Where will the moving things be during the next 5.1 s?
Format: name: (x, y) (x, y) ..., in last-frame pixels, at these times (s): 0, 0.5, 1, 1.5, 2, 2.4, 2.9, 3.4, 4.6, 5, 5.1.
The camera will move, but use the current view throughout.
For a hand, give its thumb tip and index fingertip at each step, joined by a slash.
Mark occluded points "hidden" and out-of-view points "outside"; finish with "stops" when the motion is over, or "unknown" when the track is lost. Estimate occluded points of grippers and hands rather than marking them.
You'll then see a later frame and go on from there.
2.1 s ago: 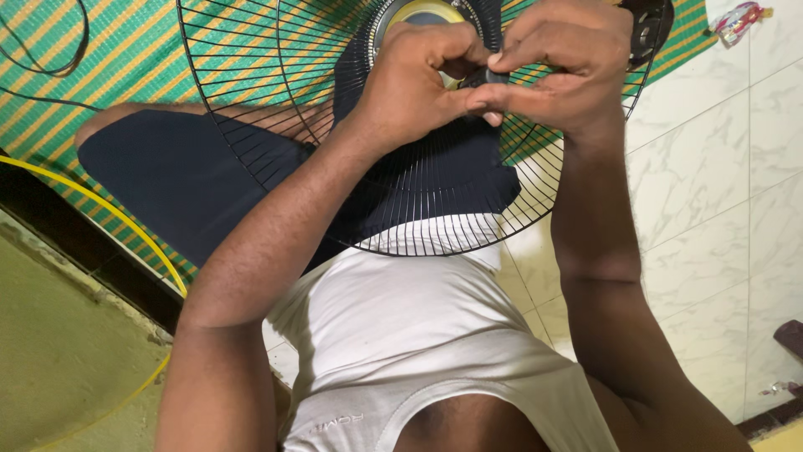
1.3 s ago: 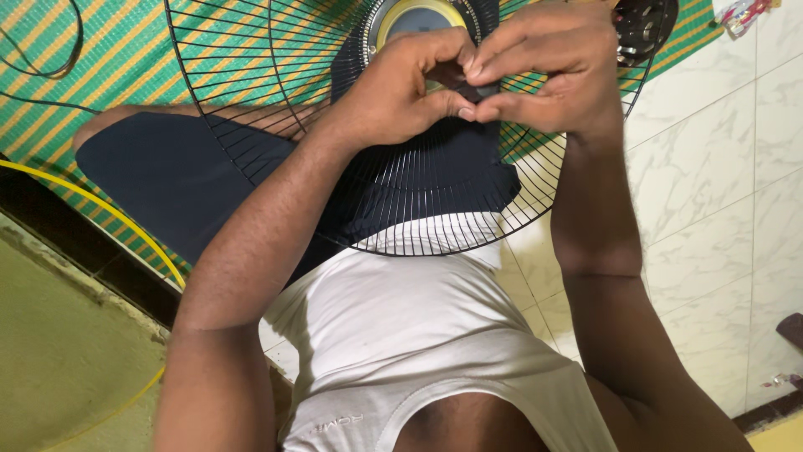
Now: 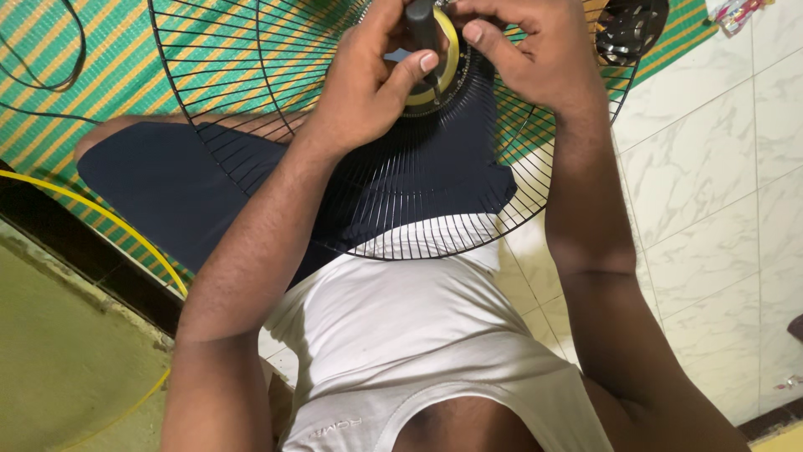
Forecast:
black-handled screwdriver: (425, 35) (430, 46) (431, 48) (431, 53) (433, 57) (438, 61) (473, 133) (471, 124) (441, 58) (408, 57) (407, 55)
left hand: (432, 55)/(427, 0) (432, 65)/(435, 4) (440, 67)/(435, 18) (441, 70)/(439, 28) (440, 77)/(442, 21) (447, 81)/(452, 27) (473, 146)/(481, 118) (474, 142)/(482, 111) (462, 100)/(446, 39) (448, 69)/(400, 39) (448, 67)/(398, 36)
right hand: (475, 27)/(464, 12) (474, 27)/(457, 15) (469, 29)/(461, 19) (469, 32)/(459, 17) (469, 32)/(459, 17) (469, 32)/(459, 17) (469, 33)/(462, 18) (464, 40)/(463, 26) (474, 40)/(468, 24) (451, 95)/(447, 51) (451, 90)/(441, 53)

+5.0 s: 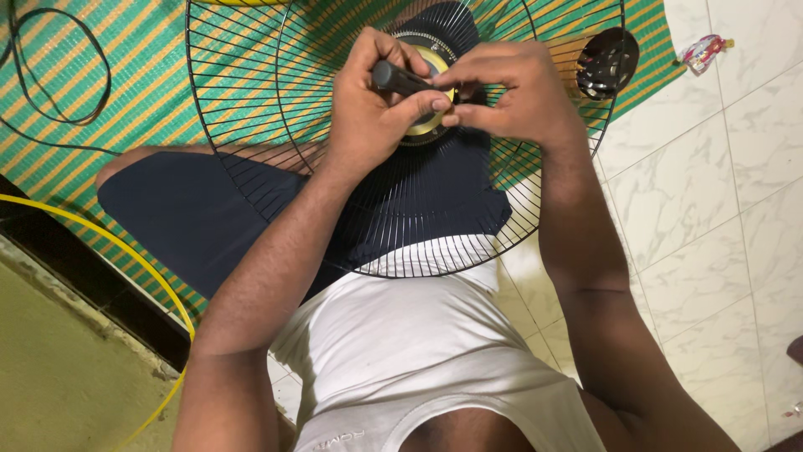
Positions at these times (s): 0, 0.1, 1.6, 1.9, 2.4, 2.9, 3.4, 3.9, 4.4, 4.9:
black-handled screwdriver: (408, 84) (407, 82) (404, 57) (405, 56) (397, 40) (405, 13) (409, 46) (424, 73) (430, 79) (434, 80)
black wire fan grille with yellow hub: (412, 90) (412, 91) (419, 100) (420, 103) (429, 109) (438, 115) (435, 116) (431, 93) stops
left hand: (444, 95)/(400, 69) (444, 93)/(398, 66) (398, 55)/outside (401, 55)/(387, 0) (392, 39)/outside (403, 13)/outside (413, 47)/outside (420, 68)/(426, 32) (433, 80)/(437, 51) (436, 84)/(440, 52)
right hand: (448, 118)/(443, 79) (448, 114)/(438, 80) (451, 105)/(456, 91) (453, 105)/(459, 99) (452, 124)/(456, 95) (445, 165)/(451, 83) (453, 121)/(452, 70) (468, 76)/(458, 41) (474, 65)/(462, 46) (469, 68)/(460, 49)

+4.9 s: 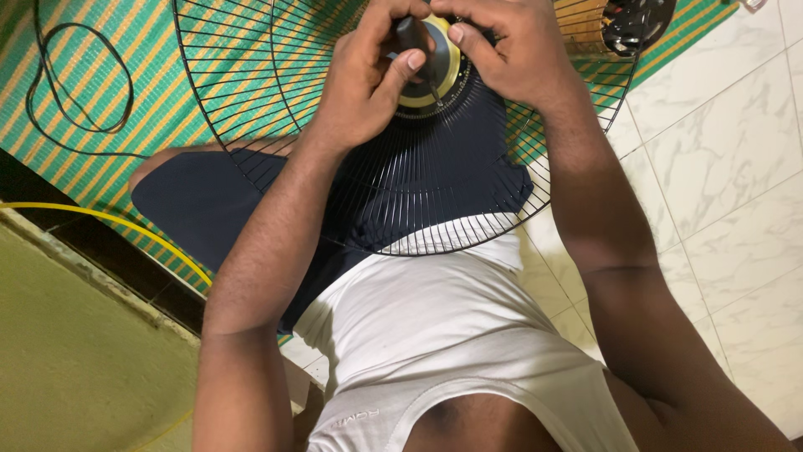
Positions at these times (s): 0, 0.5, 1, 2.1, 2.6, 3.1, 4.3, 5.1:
black-handled screwdriver: (417, 45) (419, 45) (422, 47) (434, 59) (432, 62) (432, 65) hidden hidden
left hand: (420, 49)/(419, 13) (425, 54)/(425, 8) (428, 57)/(430, 7) (448, 73)/(450, 28) (447, 75)/(449, 30) (448, 77)/(451, 36) (464, 102)/(473, 62) (471, 115)/(501, 82)
right hand: (457, 29)/(445, 9) (458, 32)/(444, 14) (457, 31)/(441, 16) (457, 39)/(452, 27) (454, 41)/(451, 32) (451, 43)/(448, 34) (444, 38)/(433, 24) (447, 26)/(437, 26)

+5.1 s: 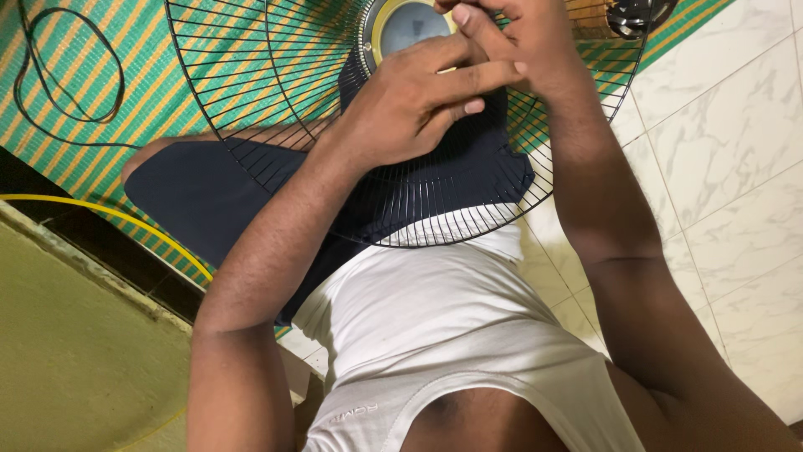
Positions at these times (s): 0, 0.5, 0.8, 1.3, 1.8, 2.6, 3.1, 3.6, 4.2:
black-handled screwdriver: hidden hidden hidden (487, 63) (476, 66) (465, 77) (470, 78) (470, 62) (470, 60)
left hand: (482, 105)/(517, 71) (482, 86)/(507, 64) (490, 83)/(494, 41) (495, 83)/(491, 47) (480, 77)/(498, 44) (485, 101)/(494, 67) (493, 109)/(479, 62) (487, 80)/(463, 42) (461, 82)/(468, 64)
right hand: (459, 8)/(447, 7) outside/(475, 7) outside/(484, 13) (492, 80)/(519, 42) (490, 75)/(529, 44) (533, 38)/(537, 39) (499, 68)/(517, 36) (452, 87)/(482, 40) (451, 72)/(457, 44)

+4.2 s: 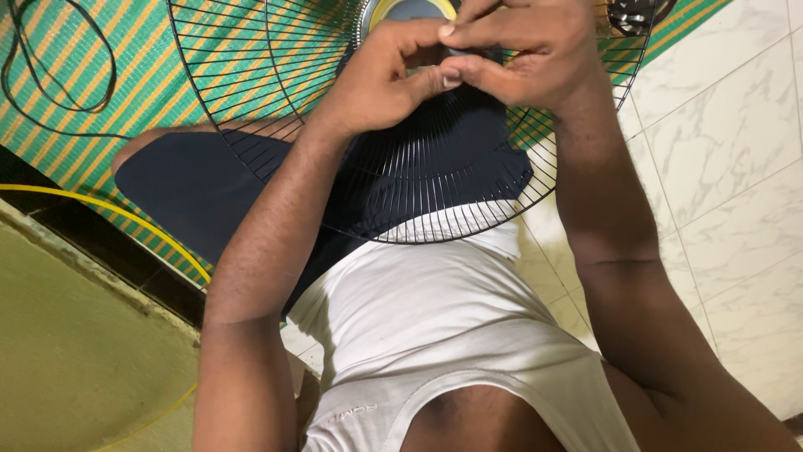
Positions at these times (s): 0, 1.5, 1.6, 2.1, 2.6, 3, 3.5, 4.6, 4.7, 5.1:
black-handled screwdriver: (469, 55) (410, 20) (416, 19) (469, 69) (466, 63) (477, 59) (476, 64) (469, 71) (472, 64) (458, 54)
left hand: (460, 78)/(467, 60) (432, 20)/(416, 9) (445, 29)/(422, 1) (498, 101)/(471, 48) (485, 93)/(464, 49) (463, 80)/(472, 54) (457, 76)/(461, 52) (468, 89)/(461, 73) (476, 92)/(471, 62) (466, 79)/(466, 48)

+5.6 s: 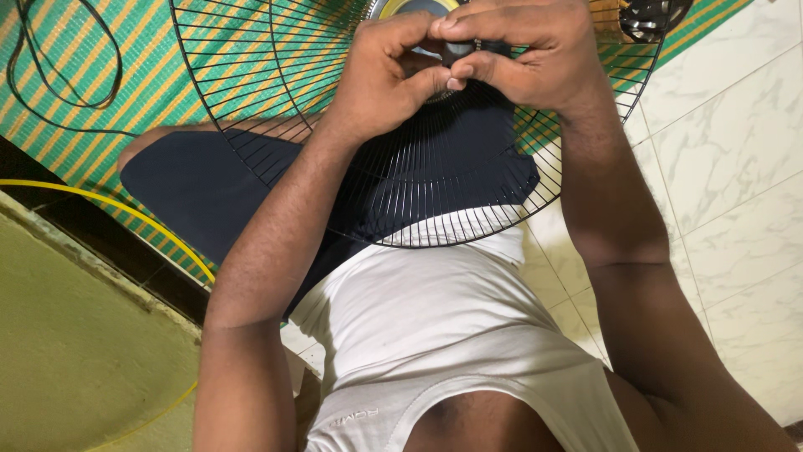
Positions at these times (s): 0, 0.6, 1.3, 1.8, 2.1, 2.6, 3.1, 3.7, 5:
black-handled screwdriver: (457, 54) (469, 68) (451, 64) (457, 57) (456, 41) (464, 37) (437, 23) (439, 22) (443, 27)
left hand: (458, 69)/(463, 40) (471, 86)/(460, 58) (462, 89)/(463, 66) (474, 76)/(456, 53) (456, 72)/(459, 34) (457, 70)/(455, 35) (442, 37)/(440, 10) (443, 41)/(446, 17) (448, 49)/(447, 12)
right hand: (460, 70)/(459, 33) (459, 106)/(462, 57) (460, 68)/(453, 54) (456, 86)/(456, 31) (461, 54)/(456, 19) (483, 56)/(485, 20) (484, 28)/(501, 22) (484, 19)/(496, 17) (488, 28)/(494, 16)

